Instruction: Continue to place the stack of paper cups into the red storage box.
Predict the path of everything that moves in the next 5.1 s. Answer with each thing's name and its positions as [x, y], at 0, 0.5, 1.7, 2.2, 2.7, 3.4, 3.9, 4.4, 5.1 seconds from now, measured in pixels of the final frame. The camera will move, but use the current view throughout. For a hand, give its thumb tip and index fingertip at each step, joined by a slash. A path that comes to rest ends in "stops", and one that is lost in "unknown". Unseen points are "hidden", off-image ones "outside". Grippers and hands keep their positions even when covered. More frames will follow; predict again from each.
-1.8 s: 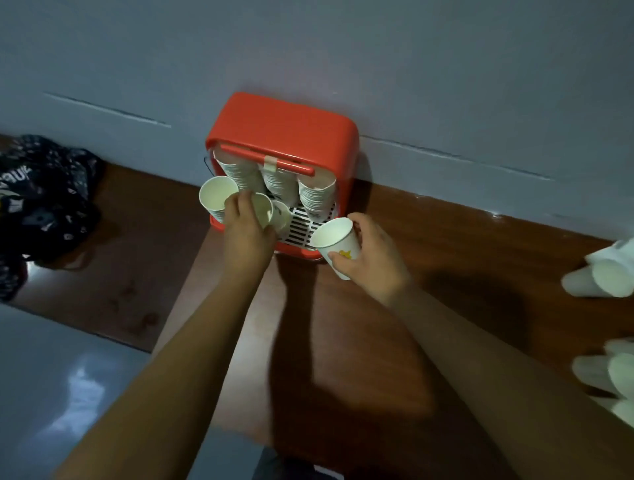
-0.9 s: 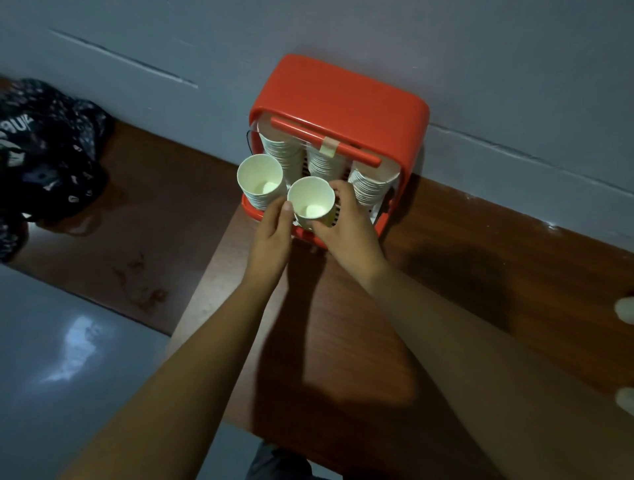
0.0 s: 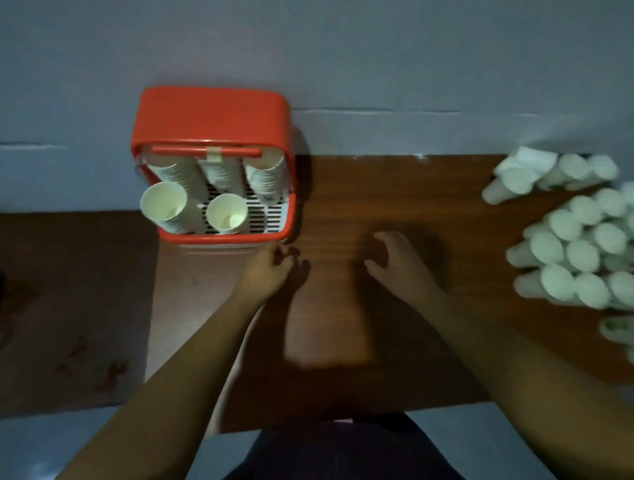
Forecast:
white printed paper cup: [537, 250] [537, 250] [500, 233] [332, 225] [220, 208] [229, 223] hidden hidden hidden
white paper cup: [547, 283] [547, 283] [543, 274] [428, 245] [317, 228] [229, 200] [230, 211] stops
left hand: [292, 259]/[288, 258] [517, 259]/[511, 249] [518, 250]/[511, 211] [348, 247]/[320, 209] [234, 222]/[202, 199] [215, 236]/[213, 214] [232, 227]/[215, 200] [278, 255]/[274, 241] [527, 197]/[499, 163]
right hand: [366, 261]/[375, 233] [599, 319]/[624, 305] [547, 292]/[560, 256] [429, 262]/[438, 226] [314, 247]/[321, 204] [231, 219]/[239, 179] [235, 231]/[239, 194] [365, 237]/[372, 213] [573, 205]/[586, 186]

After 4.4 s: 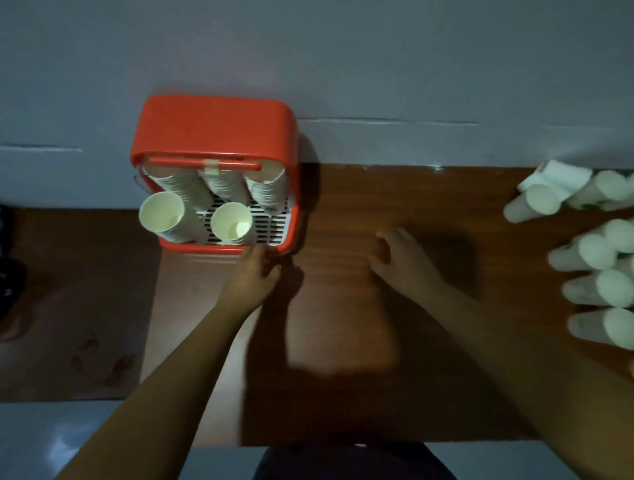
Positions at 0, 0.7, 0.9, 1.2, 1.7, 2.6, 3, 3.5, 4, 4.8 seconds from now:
white paper cup: [532, 203] [532, 203] [533, 201] [529, 202] [453, 208] [227, 219] [233, 224] hidden hidden hidden
paper cup with dark print: [583, 253] [583, 253] [572, 250] [561, 251] [518, 232] [306, 227] [244, 210] [235, 222] stops
left hand: [276, 270]/[274, 254] [556, 221]/[527, 180] [554, 223]/[525, 174] [551, 217]/[525, 186] [482, 222]/[452, 185] [241, 228]/[211, 208] [241, 249]/[219, 210] [233, 239]/[220, 210] [247, 268]/[239, 256] outside/[629, 319]
right hand: [369, 256]/[379, 230] [611, 234]/[628, 213] [580, 259]/[598, 227] [571, 265]/[584, 239] [530, 244]/[541, 207] [302, 245]/[314, 194] [242, 226]/[251, 182] [244, 241]/[246, 204] [300, 257]/[314, 225] outside

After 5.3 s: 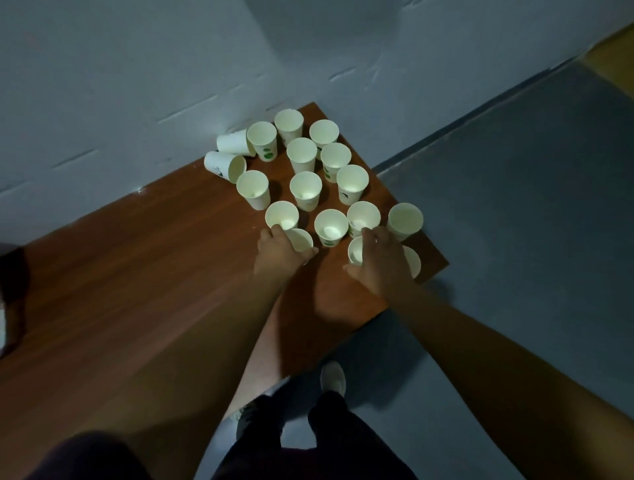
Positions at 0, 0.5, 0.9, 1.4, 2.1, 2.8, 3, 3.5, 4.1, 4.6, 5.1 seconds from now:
white paper cup: [298, 242] [293, 242] [193, 254] outside outside hidden hidden hidden hidden hidden hidden
paper cup with green leaf print: [358, 251] [345, 251] [260, 241] [2, 313] outside outside outside stops
paper cup with dark print: [409, 262] [409, 262] [409, 262] [409, 262] [409, 262] [409, 262] [409, 262] [409, 262] [409, 262] [409, 262] [390, 265]
left hand: [316, 249]/[277, 227] [308, 251]/[281, 236] [203, 259]/[169, 242] outside outside outside outside outside [152, 300]/[149, 287] [344, 245]/[329, 216] [342, 241]/[328, 209]
right hand: [342, 267]/[364, 231] [342, 265]/[355, 236] [257, 254]/[265, 214] outside/[5, 280] outside outside outside outside [259, 281]/[277, 266] [398, 279]/[421, 256] [383, 291]/[400, 252]

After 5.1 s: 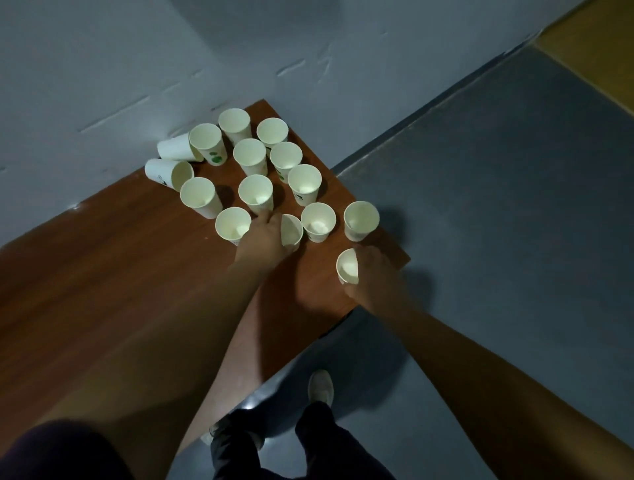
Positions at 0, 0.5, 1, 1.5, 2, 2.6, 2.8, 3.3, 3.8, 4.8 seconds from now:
paper cup with green leaf print: [289, 233] [257, 262] outside outside outside outside hidden hidden hidden hidden
paper cup with dark print: [349, 267] [309, 260] [61, 303] outside outside outside outside outside stops
left hand: [297, 247]/[280, 214] [266, 272]/[244, 239] outside outside outside outside outside outside outside [211, 210]/[197, 173]
right hand: [343, 295]/[358, 254] [299, 274]/[311, 231] [55, 327]/[56, 262] outside outside outside outside outside [6, 342]/[34, 301] [216, 243]/[222, 210]

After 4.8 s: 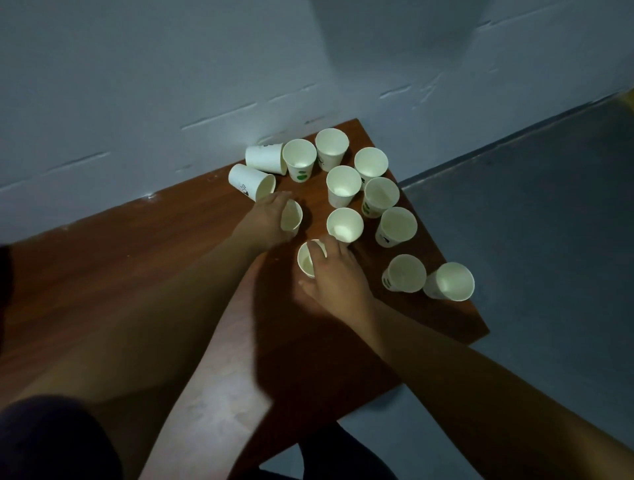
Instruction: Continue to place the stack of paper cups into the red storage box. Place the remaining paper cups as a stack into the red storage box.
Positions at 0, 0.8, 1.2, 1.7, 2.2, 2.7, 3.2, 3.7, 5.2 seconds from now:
white paper cup: [289, 216] [62, 338] outside outside outside outside outside outside outside
paper cup with small dark markings: [312, 258] [163, 302] outside outside outside outside outside outside outside
white printed paper cup: [450, 282] [450, 282] hidden hidden hidden hidden hidden hidden [434, 283]
left hand: [295, 237]/[288, 194] [62, 360]/[24, 330] outside outside outside outside outside outside [420, 296]/[426, 257]
right hand: [300, 280]/[311, 243] [135, 335]/[154, 289] outside outside outside outside outside outside [434, 302]/[451, 264]

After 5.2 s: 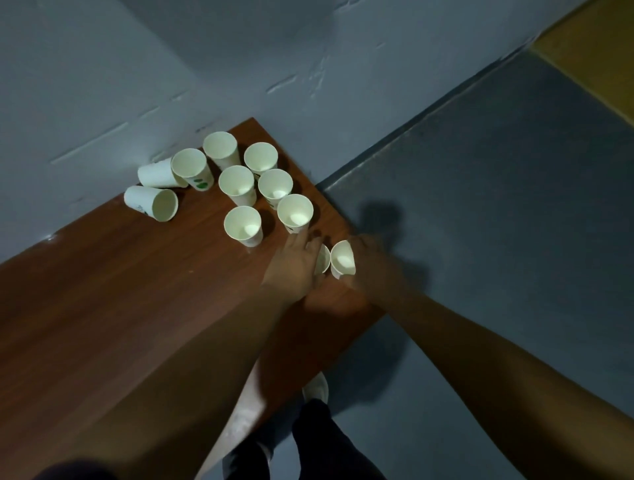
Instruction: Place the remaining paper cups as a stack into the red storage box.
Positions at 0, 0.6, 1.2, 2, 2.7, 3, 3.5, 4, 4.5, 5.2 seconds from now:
white printed paper cup: [321, 259] [76, 314] outside outside hidden hidden hidden hidden hidden hidden
white printed paper cup: [343, 259] [174, 273] outside outside outside stops
white paper cup: [244, 226] [244, 226] [244, 226] [244, 226] [244, 226] [244, 226] [244, 226] [244, 226] [253, 225] [49, 295]
paper cup with dark print: [295, 213] [295, 213] [295, 213] [295, 213] [295, 213] [295, 213] [295, 213] [295, 213] [292, 215] [120, 261]
left hand: [324, 275]/[323, 237] [90, 327]/[49, 294] outside outside outside outside outside [188, 245]/[174, 225] [260, 243]/[237, 206] [54, 310]/[6, 285]
right hand: [339, 277]/[349, 238] [169, 297]/[174, 246] outside outside outside outside [68, 371]/[89, 318] [255, 239]/[284, 206] [277, 226]/[295, 195] [94, 286]/[102, 238]

